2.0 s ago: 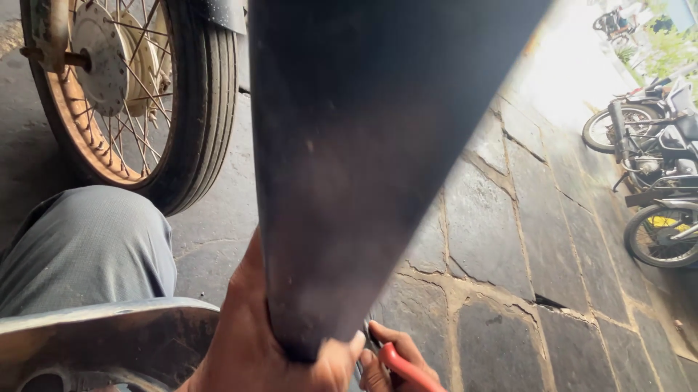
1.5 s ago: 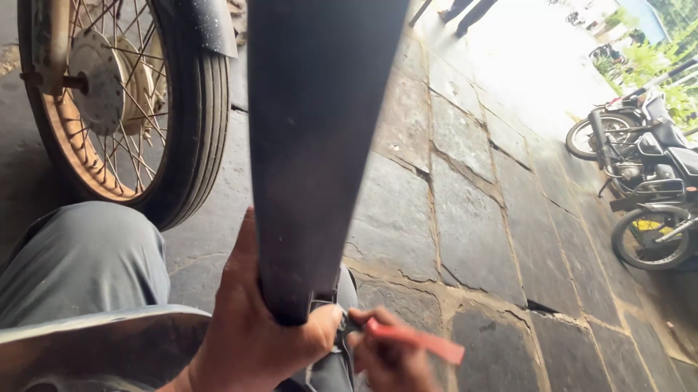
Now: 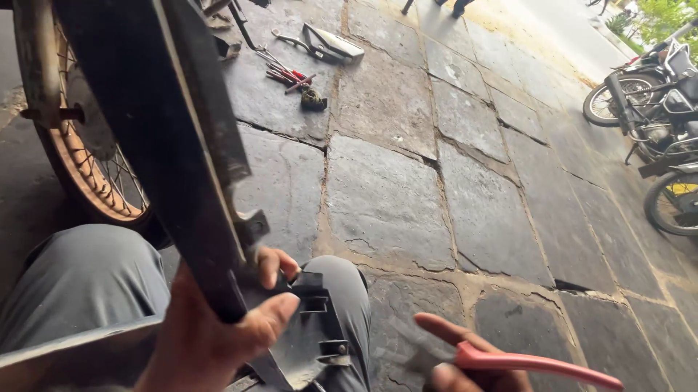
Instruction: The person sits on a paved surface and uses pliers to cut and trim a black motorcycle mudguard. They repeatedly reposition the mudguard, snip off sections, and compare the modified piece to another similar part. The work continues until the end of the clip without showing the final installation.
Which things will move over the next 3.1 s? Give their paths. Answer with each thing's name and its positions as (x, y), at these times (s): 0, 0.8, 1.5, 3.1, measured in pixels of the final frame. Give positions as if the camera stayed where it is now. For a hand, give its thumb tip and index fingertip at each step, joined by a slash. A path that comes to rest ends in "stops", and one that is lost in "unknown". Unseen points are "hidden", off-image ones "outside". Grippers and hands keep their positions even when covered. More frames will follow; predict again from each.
red-handled pliers: (480, 360) (364, 349) (359, 345) (385, 350)
narrow black mudguard side panel with logo: (196, 196) (158, 200) (152, 211) (188, 219)
left hand: (290, 305)/(265, 256) (255, 315)/(226, 237) (259, 328)/(221, 239) (280, 351)/(266, 298)
right hand: (429, 366)/(418, 339) (349, 341)/(361, 324) (343, 339)/(355, 318) (366, 337)/(363, 326)

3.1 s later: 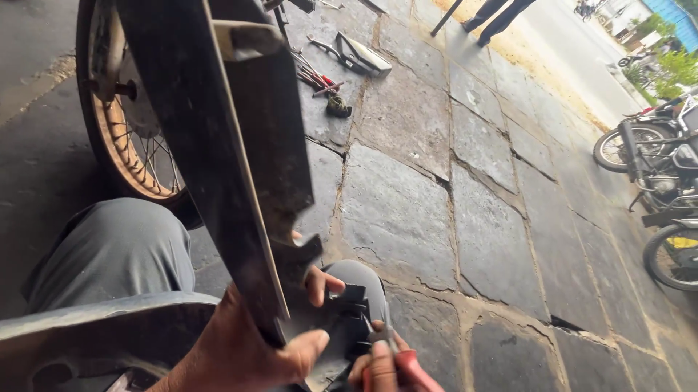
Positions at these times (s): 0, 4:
red-handled pliers: (397, 355) (324, 334)
narrow black mudguard side panel with logo: (249, 201) (263, 327)
left hand: (319, 340)/(313, 287) (219, 356)/(220, 368)
right hand: (380, 340)/(376, 328) (332, 338)/(324, 315)

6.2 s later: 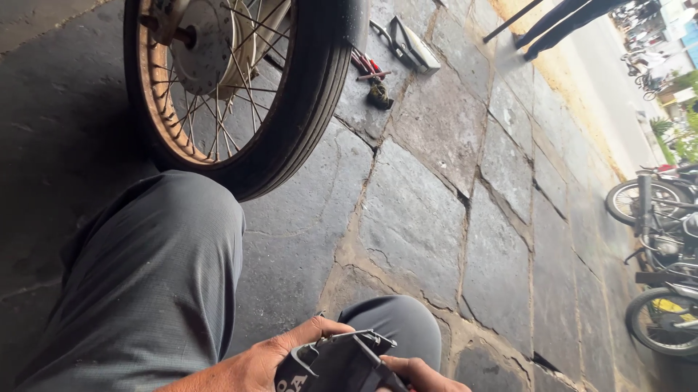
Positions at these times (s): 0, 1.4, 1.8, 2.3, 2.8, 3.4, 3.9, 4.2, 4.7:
red-handled pliers: (386, 383) (356, 370) (353, 365) (376, 372) (392, 377) (371, 371) (348, 375) (381, 356) (365, 357)
narrow black mudguard side panel with logo: (336, 365) (320, 364) (317, 361) (331, 356) (319, 349) (322, 349) (331, 347) (329, 337) (330, 337)
left hand: outside/(355, 341) outside/(344, 337) outside/(346, 335) outside/(324, 344) (299, 381)/(304, 340) (300, 383)/(286, 323) (310, 380)/(314, 329) (327, 375)/(327, 343) (316, 369)/(321, 359)
right hand: (385, 381)/(384, 362) (370, 380)/(367, 356) (361, 378)/(370, 346) unknown

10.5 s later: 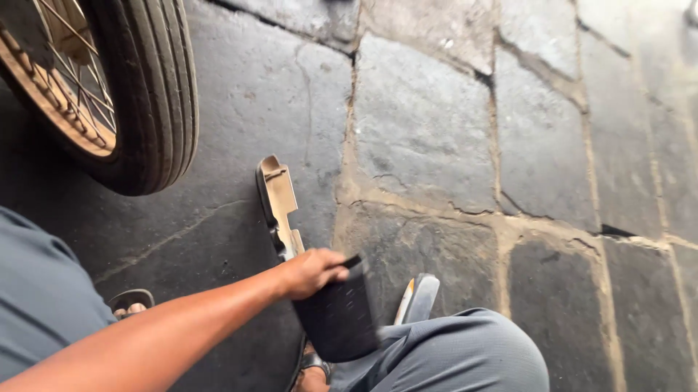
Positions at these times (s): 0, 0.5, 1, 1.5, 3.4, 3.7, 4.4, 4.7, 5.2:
narrow black mudguard side panel with logo: hidden hidden (594, 337) (420, 316) hidden hidden (358, 295) (362, 293) (378, 273)
wide black mudguard panel with tan inner arm: (311, 278) (377, 315) outside outside (160, 376) (165, 377) (203, 365) (209, 359) (224, 352)
left hand: (346, 271)/(341, 276) (565, 379)/(528, 363) (337, 391)/(280, 377) (303, 383)/(266, 385) outside outside/(275, 389) (330, 387)/(306, 356) (332, 386)/(311, 328) (338, 385)/(321, 333)

